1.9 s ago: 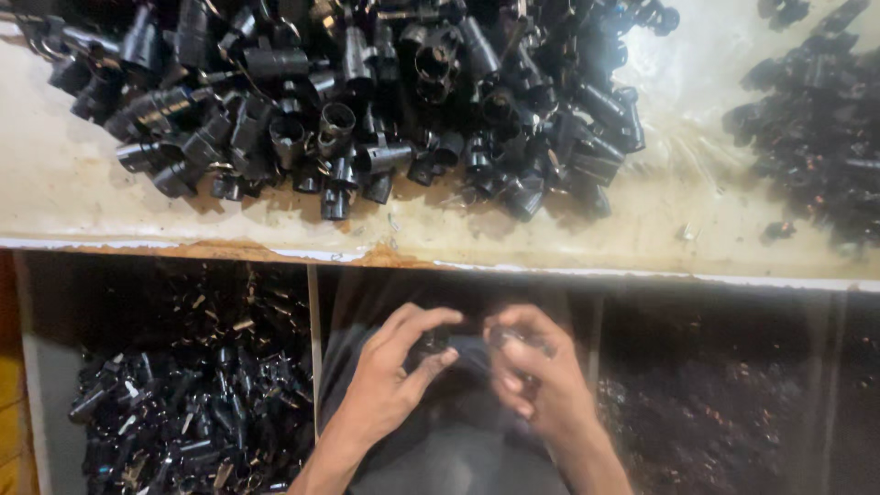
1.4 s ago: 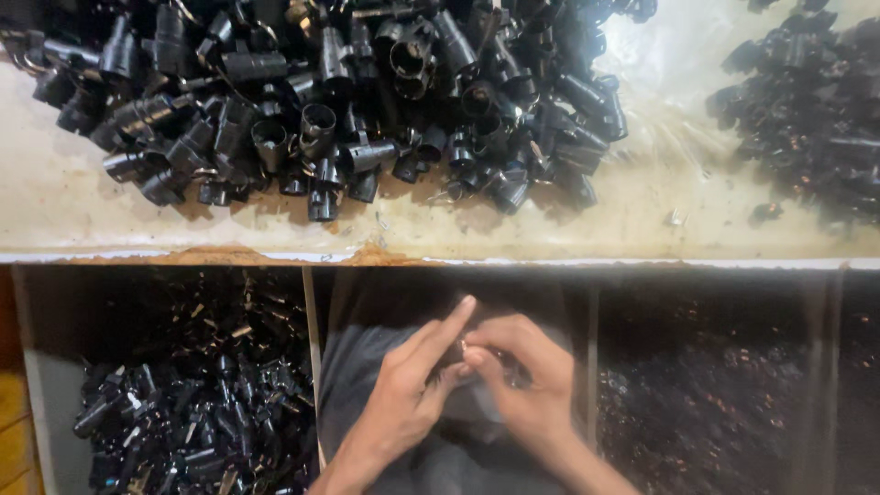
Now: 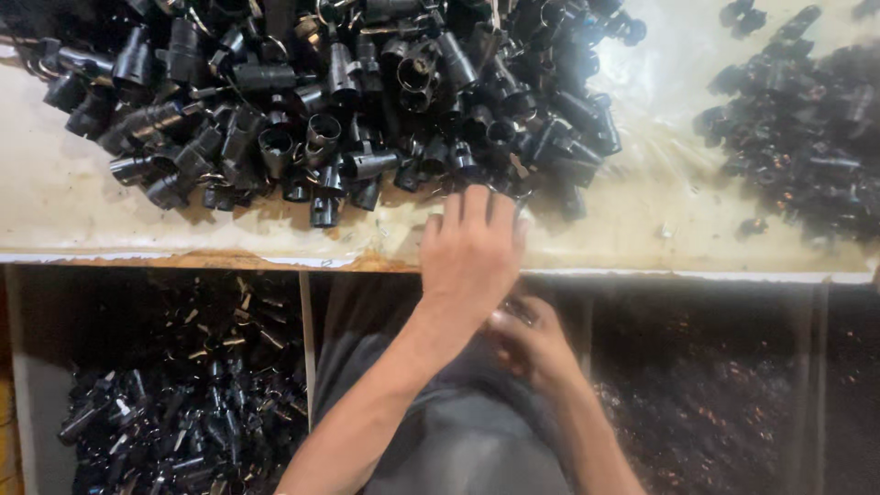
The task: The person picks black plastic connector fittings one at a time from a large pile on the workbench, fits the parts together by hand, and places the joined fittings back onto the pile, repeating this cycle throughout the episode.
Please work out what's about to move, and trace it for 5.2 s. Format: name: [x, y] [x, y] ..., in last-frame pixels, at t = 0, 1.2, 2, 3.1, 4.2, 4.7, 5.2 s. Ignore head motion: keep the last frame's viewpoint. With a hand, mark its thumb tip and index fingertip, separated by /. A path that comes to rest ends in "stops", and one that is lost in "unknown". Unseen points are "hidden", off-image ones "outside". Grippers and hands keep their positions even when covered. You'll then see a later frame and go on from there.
black cylindrical fitting: [506, 206] [455, 349] hidden hidden hidden hidden hidden
black cylindrical fitting: [374, 164] [374, 164] [374, 164] [478, 341] [437, 331] [534, 311] [452, 334]
handful of small black inserts: [517, 313] [497, 340] [491, 365] [526, 349] hidden hidden [510, 348]
left hand: [520, 225]/[501, 205] [466, 359]/[464, 307] [367, 194]/[341, 155] [488, 358]/[491, 312] [455, 345]/[459, 327] [545, 273]/[572, 304] [466, 324]/[468, 326]
right hand: [496, 318]/[490, 307] [470, 335]/[471, 336] [496, 331]/[478, 322] [550, 341]/[529, 331] [465, 362]/[471, 328] [539, 334]/[548, 326] [526, 316]/[498, 303]

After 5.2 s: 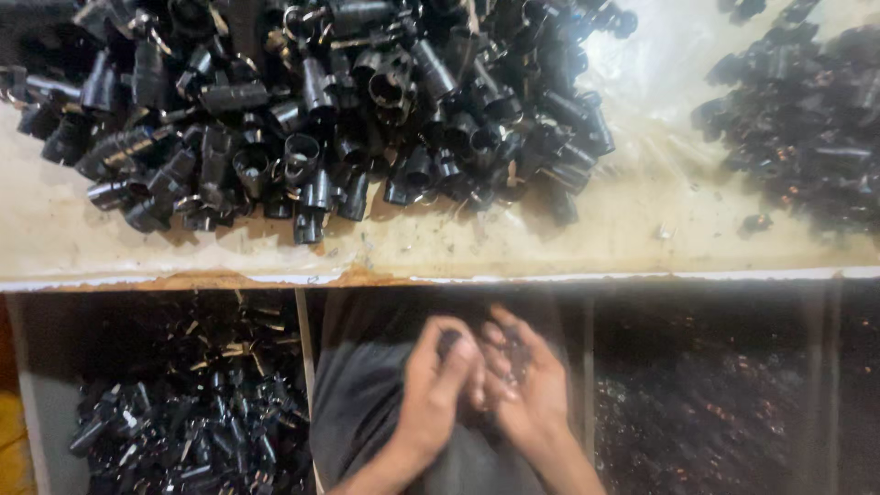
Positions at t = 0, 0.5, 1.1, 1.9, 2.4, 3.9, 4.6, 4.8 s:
black cylindrical fitting: [451, 346] [418, 347] [408, 330] [451, 361] [449, 375] [461, 327] [466, 358] [466, 371]
handful of small black inserts: [512, 357] [493, 341] [473, 325] [497, 354] hidden hidden hidden hidden
left hand: [464, 338]/[467, 339] [419, 325]/[424, 322] [429, 321]/[427, 311] [468, 380]/[468, 316] [471, 388]/[462, 314] [487, 326]/[477, 310] [468, 355]/[473, 331] [467, 378]/[472, 350]
right hand: [527, 325]/[498, 311] [484, 310]/[482, 314] [458, 335]/[458, 325] [506, 354]/[508, 342] [467, 361]/[468, 359] [524, 394]/[519, 395] [480, 381]/[496, 383] [507, 383]/[525, 397]

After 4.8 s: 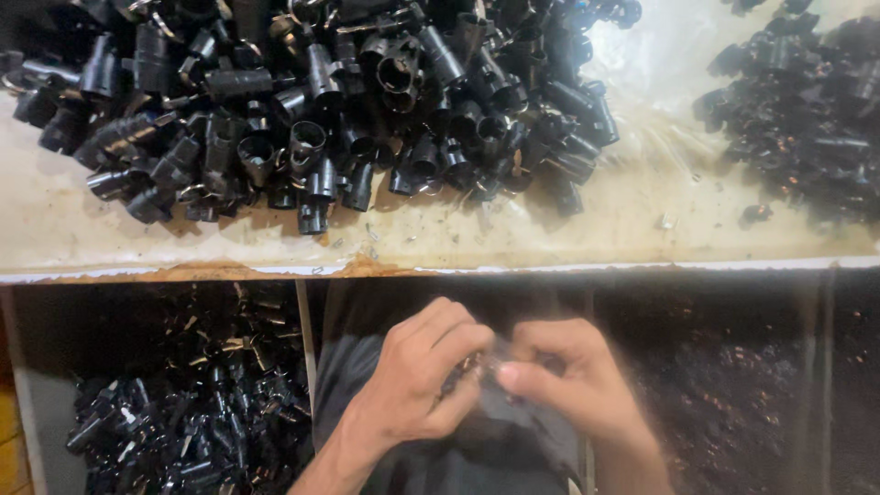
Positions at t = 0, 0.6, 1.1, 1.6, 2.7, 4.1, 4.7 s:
black cylindrical fitting: [470, 366] [424, 301] [447, 319] [397, 318] [323, 350] hidden hidden
black cylindrical fitting: hidden hidden hidden hidden hidden [441, 313] [453, 339]
handful of small black inserts: hidden hidden hidden [506, 361] [532, 291] [566, 358] [499, 337]
left hand: [472, 373]/[478, 345] [447, 290]/[465, 285] [426, 297]/[460, 313] [426, 332]/[410, 297] [334, 331]/[343, 341] [471, 318]/[461, 284] [471, 363]/[468, 303]
right hand: [512, 377]/[530, 391] [544, 345]/[541, 353] [470, 365]/[476, 360] [516, 335]/[490, 316] [495, 281]/[505, 252] [562, 320]/[545, 294] [513, 337]/[501, 317]

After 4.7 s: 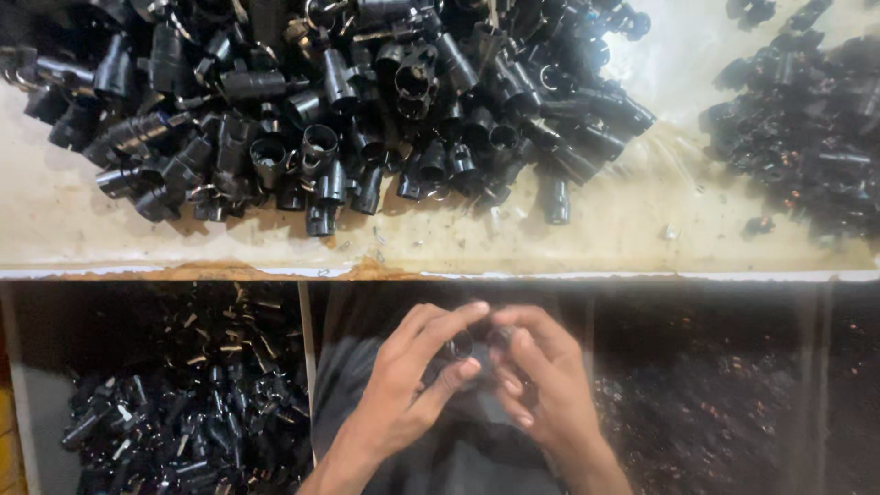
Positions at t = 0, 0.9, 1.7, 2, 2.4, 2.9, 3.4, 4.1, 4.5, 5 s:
black cylindrical fitting: hidden hidden [478, 344] [482, 364] hidden hidden hidden hidden hidden hidden
black cylindrical fitting: hidden hidden hidden hidden hidden hidden [474, 365] [294, 310] hidden hidden
black cylindrical fitting: hidden hidden hidden hidden hidden hidden [569, 162] [569, 162] [534, 241] [488, 345]
handful of small black inserts: [503, 344] [502, 377] [527, 346] [538, 377] [527, 378] [534, 340] [525, 359] [514, 382] [519, 369] [526, 349]
left hand: [476, 370]/[474, 310] [329, 317]/[328, 312] [495, 356]/[498, 311] [500, 383]/[512, 311] [343, 320]/[343, 328] [523, 183]/[517, 157] [488, 375]/[496, 326] [316, 314]/[318, 307] [546, 204]/[570, 188] [503, 356]/[514, 306]
right hand: [517, 345]/[505, 324] [505, 332]/[477, 320] [544, 346]/[530, 332] [508, 364]/[511, 353] [520, 347]/[502, 327] [544, 349]/[533, 321] [500, 378]/[505, 359] [507, 340]/[489, 320] [547, 344]/[538, 307] [531, 349]/[538, 330]

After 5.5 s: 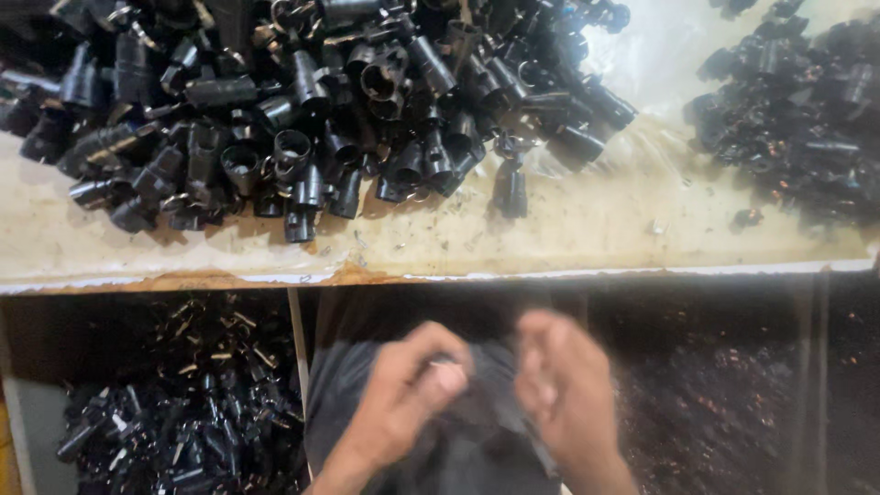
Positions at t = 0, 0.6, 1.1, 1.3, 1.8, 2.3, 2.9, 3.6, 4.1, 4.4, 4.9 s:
black cylindrical fitting: [512, 193] [516, 191] [511, 179] [502, 246] [429, 392] [454, 386] hidden hidden hidden hidden hidden
black cylindrical fitting: hidden hidden hidden hidden [450, 176] [450, 176] [450, 176] [450, 176] [450, 176] [450, 176] [511, 205]
handful of small black inserts: [529, 347] [540, 340] [586, 331] [611, 327] [508, 382] [479, 380] hidden hidden hidden hidden hidden
left hand: [446, 369]/[451, 359] [512, 213]/[526, 195] [502, 212]/[520, 196] [498, 273]/[492, 244] [458, 411]/[454, 378] [470, 398]/[464, 339] [282, 352]/[272, 335] [363, 304]/[348, 291] [400, 324]/[402, 312] [620, 145]/[656, 97] [503, 220]/[499, 175]
right hand: [549, 331]/[526, 317] [551, 356]/[537, 329] [603, 338]/[593, 310] [636, 336]/[615, 313] [522, 380]/[517, 370] [475, 379]/[477, 366] [435, 251]/[429, 229] [586, 283]/[585, 282] [734, 274]/[737, 273] [605, 330]/[624, 321] [652, 177]/[666, 162]

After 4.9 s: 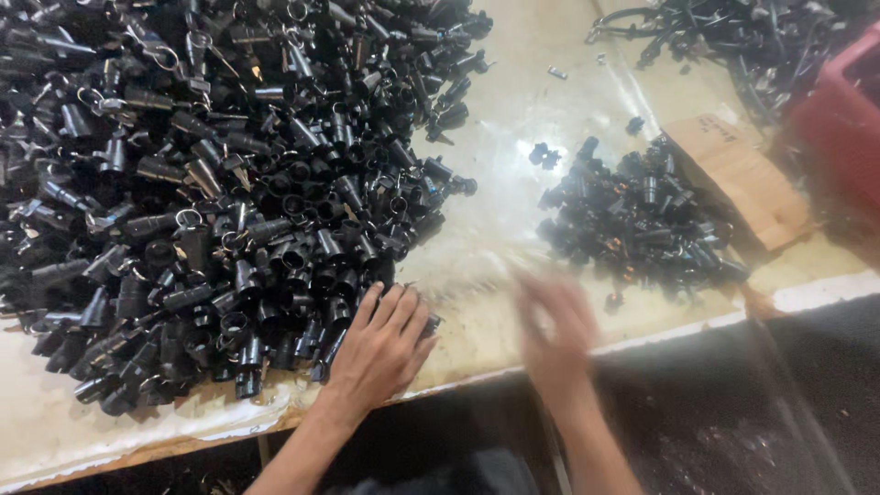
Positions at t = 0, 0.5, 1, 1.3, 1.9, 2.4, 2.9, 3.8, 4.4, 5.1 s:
black cylindrical fitting: [424, 327] [432, 331] [435, 329] [433, 334] [432, 334] [440, 331] [402, 305] outside [447, 485] [460, 488]
left hand: [432, 339]/[421, 305] [440, 344]/[430, 305] [445, 343]/[433, 306] [439, 352]/[428, 315] [441, 354]/[430, 315] [445, 346]/[433, 309] [409, 303]/[406, 278] outside outside/[464, 486] outside/[472, 489]
right hand: [519, 285]/[520, 273] [462, 189]/[474, 181] [595, 171]/[609, 161] [426, 122]/[430, 120] [503, 145]/[507, 147] [693, 174]/[712, 190] [597, 421]/[603, 407] [564, 452]/[569, 433] [566, 455]/[569, 445] [635, 406]/[626, 392]

